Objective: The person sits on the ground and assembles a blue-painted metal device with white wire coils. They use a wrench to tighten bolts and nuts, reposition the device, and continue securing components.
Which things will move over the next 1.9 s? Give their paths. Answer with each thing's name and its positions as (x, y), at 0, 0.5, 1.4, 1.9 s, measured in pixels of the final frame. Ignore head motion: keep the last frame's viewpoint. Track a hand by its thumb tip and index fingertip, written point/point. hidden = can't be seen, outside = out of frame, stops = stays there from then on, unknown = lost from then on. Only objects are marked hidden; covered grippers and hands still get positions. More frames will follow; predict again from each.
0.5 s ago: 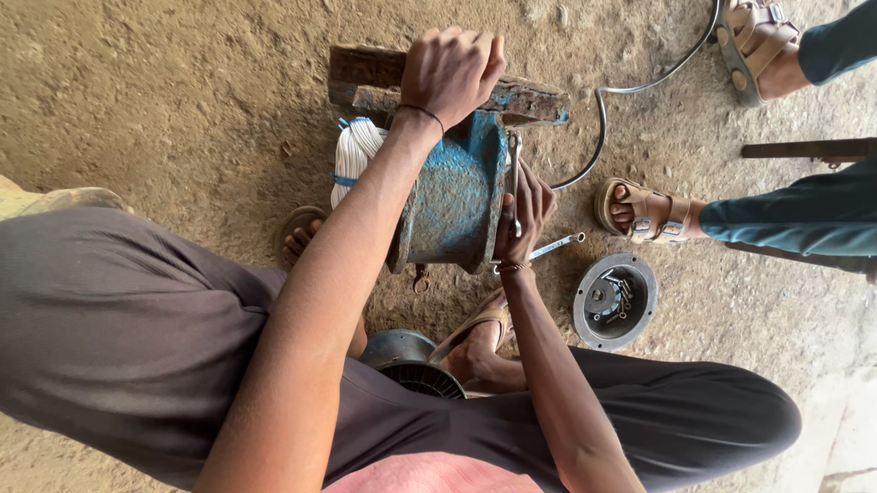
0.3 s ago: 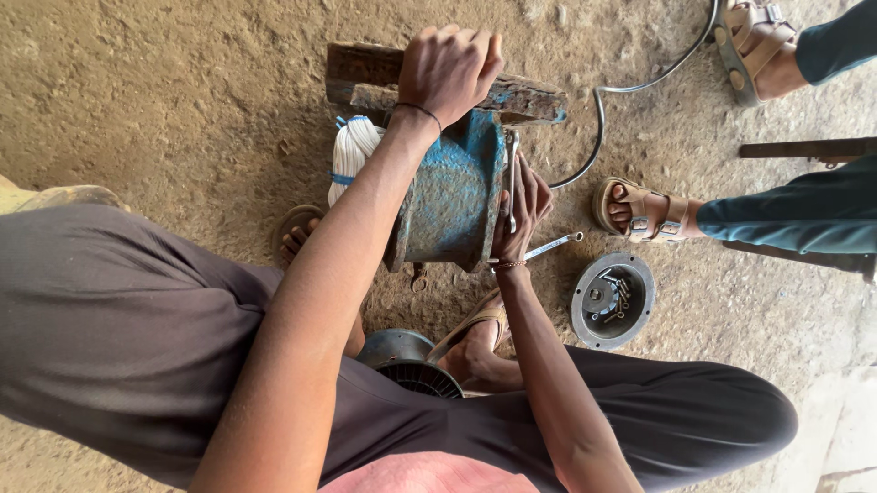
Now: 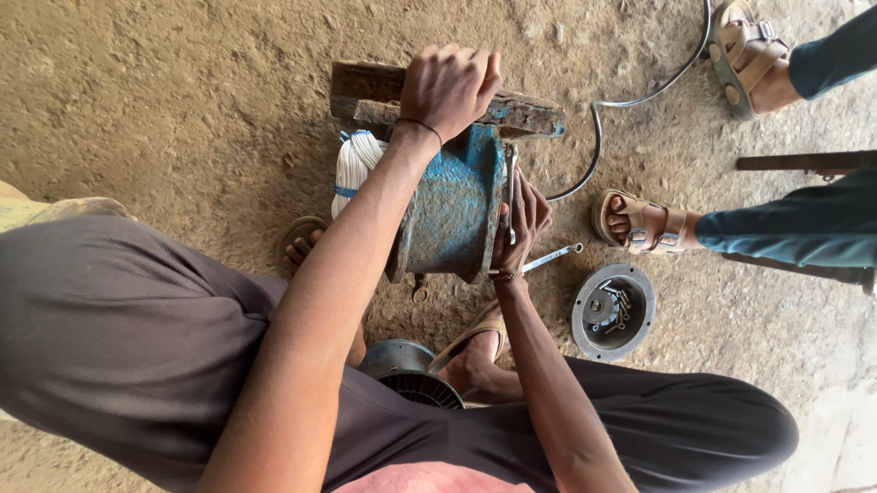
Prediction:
silver combination wrench: (511, 194) (513, 194) (515, 191) (531, 179)
right hand: (504, 204)/(517, 173) (506, 207)/(519, 177) (516, 197)/(519, 175) (555, 173)/(543, 137)

